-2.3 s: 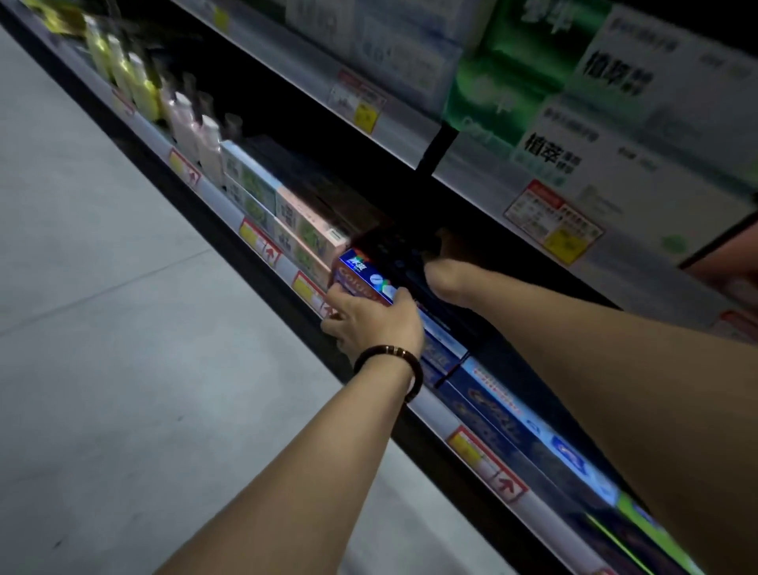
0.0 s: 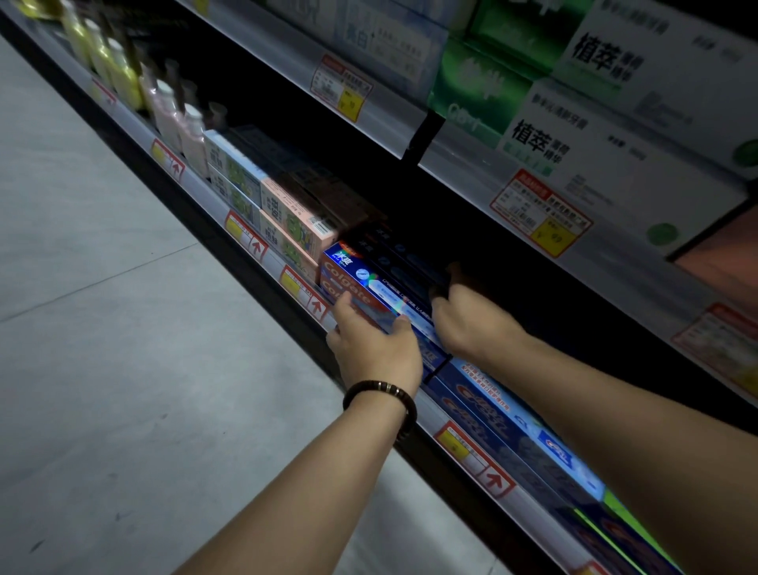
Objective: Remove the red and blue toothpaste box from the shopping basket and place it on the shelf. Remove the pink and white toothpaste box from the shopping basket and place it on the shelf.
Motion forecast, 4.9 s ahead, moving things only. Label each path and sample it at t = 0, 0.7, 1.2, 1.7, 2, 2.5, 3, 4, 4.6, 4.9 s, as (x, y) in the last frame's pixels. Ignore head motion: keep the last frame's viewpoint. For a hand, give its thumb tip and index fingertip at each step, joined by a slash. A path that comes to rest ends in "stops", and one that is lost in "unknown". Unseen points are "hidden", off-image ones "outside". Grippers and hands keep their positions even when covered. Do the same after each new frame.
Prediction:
left hand: (402, 316)/(348, 287) (406, 306)/(362, 293) (451, 313)/(403, 284) (716, 282)/(694, 249) outside outside outside outside outside outside
right hand: (445, 292)/(449, 281) (448, 314)/(452, 297) (520, 345)/(528, 306) outside outside outside outside outside outside outside

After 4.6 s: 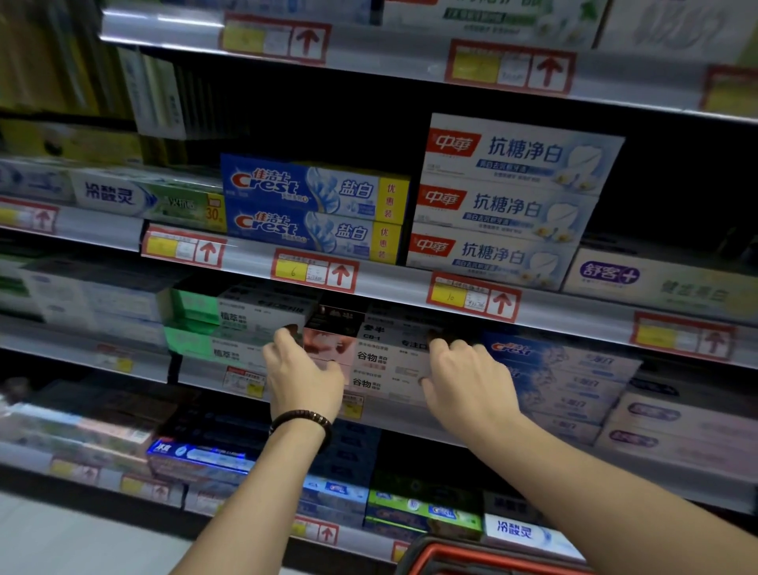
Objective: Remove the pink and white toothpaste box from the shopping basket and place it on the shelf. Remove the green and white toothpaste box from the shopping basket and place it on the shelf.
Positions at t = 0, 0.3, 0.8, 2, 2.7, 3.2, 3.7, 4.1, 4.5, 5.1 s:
pink and white toothpaste box: (374, 356) (372, 355) (366, 350) (373, 354) (374, 354) (375, 353) (373, 354) (404, 351) stops
left hand: (326, 363)/(294, 337) (354, 366)/(301, 330) (367, 382)/(307, 331) (371, 385)/(307, 335) (378, 378)/(312, 332) (383, 378)/(313, 334) (376, 381)/(307, 334) (325, 378)/(255, 337) (269, 367)/(219, 332) (268, 364)/(204, 335)
right hand: (428, 372)/(436, 357) (386, 367)/(405, 353) (351, 357)/(388, 355) (364, 379)/(415, 380) (370, 374)/(417, 379) (380, 367)/(411, 377) (383, 358)/(409, 371) (316, 350)/(331, 342) (259, 331)/(266, 328) (261, 344)/(253, 331)

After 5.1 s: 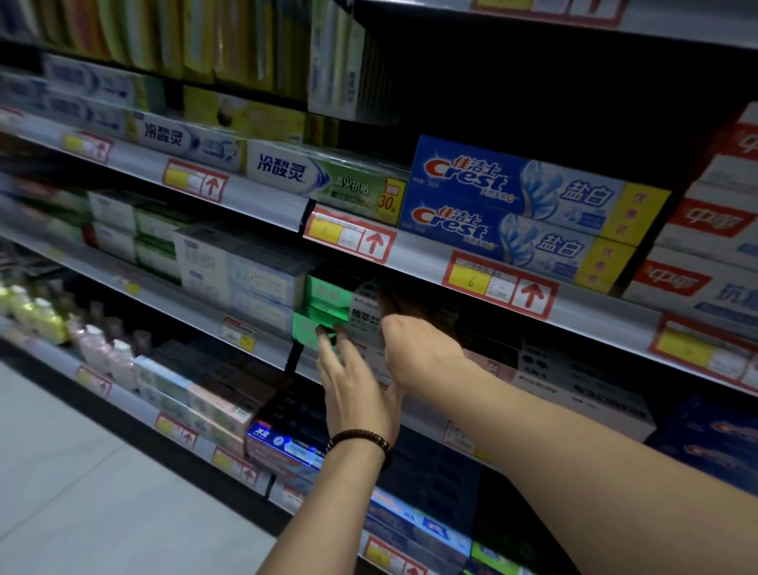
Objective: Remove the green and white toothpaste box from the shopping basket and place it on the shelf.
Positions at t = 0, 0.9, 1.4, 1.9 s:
left hand: (396, 375)/(334, 330) (396, 377)/(331, 330) (383, 383)/(334, 333) (388, 373)/(336, 332)
right hand: (396, 353)/(386, 336) (394, 347)/(387, 333) (385, 348)/(382, 325) (368, 343)/(377, 329)

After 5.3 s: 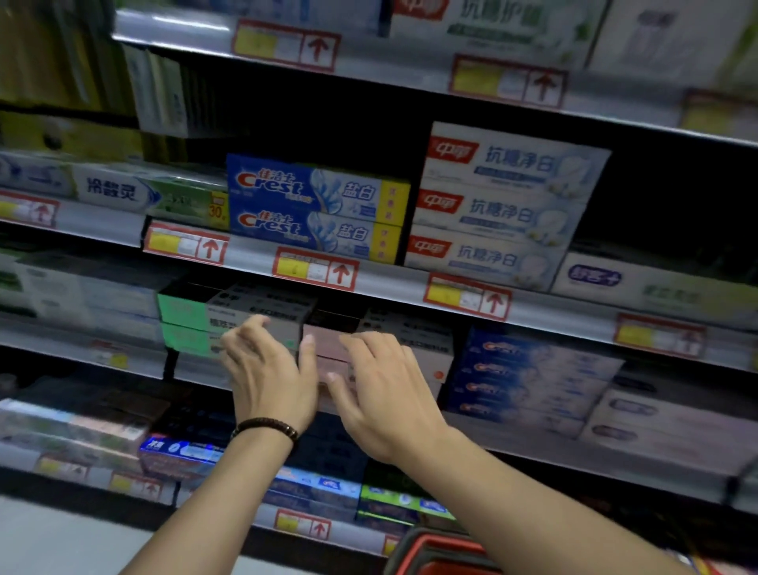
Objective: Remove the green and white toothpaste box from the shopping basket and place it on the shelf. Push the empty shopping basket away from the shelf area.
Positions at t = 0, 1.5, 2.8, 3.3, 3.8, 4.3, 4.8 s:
left hand: (304, 342)/(265, 330) (550, 543)/(546, 545) unknown
right hand: (332, 373)/(343, 344) outside unknown

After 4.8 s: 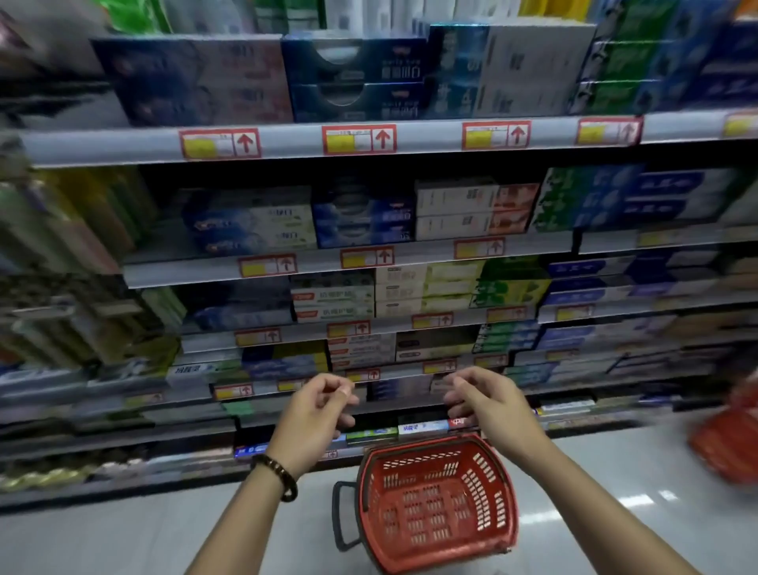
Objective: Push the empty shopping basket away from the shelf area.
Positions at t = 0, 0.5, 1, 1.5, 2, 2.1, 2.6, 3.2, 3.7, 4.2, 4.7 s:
red shopping basket: (434, 504) (434, 504) (434, 504) (434, 504) (434, 504) (434, 504) (428, 497) (395, 508) (350, 522) (291, 537) (211, 555)
left hand: (343, 386)/(351, 387) (353, 384)/(362, 388) (366, 349)/(371, 355) (382, 367)/(380, 373) (377, 402)/(374, 405) (385, 408)/(382, 410) (379, 453)/(397, 439) (340, 466)/(362, 453) (298, 474)/(321, 461) (239, 486)/(263, 472) (168, 498)/(194, 484)
right hand: (457, 377)/(448, 386) (470, 387)/(461, 394) (474, 366)/(465, 370) (449, 420)/(441, 423) (433, 509)/(424, 506) (430, 516)/(421, 514) (411, 550)/(432, 571) outside outside outside outside

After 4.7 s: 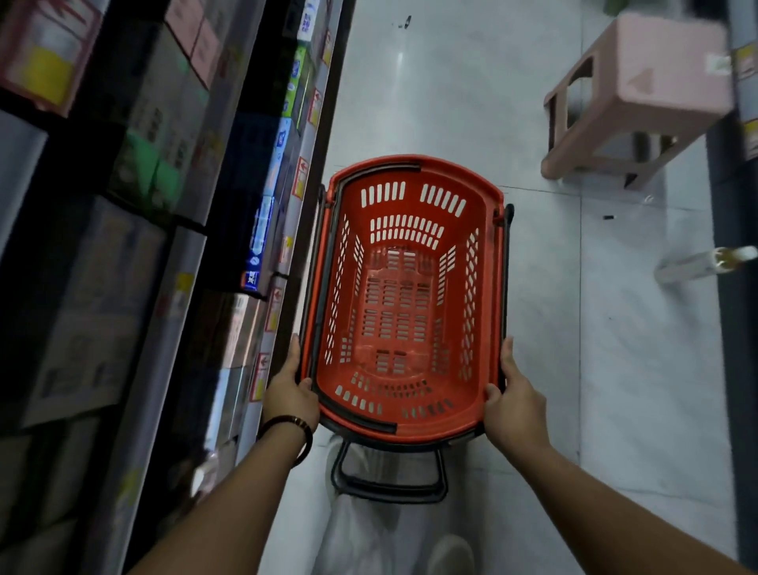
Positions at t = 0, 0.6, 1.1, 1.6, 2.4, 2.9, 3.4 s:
red shopping basket: (403, 302) (395, 474) outside outside outside outside outside
left hand: (299, 382)/(289, 336) (271, 569)/(264, 509) outside outside outside outside outside
right hand: (494, 382)/(517, 334) outside/(515, 523) outside outside outside outside outside

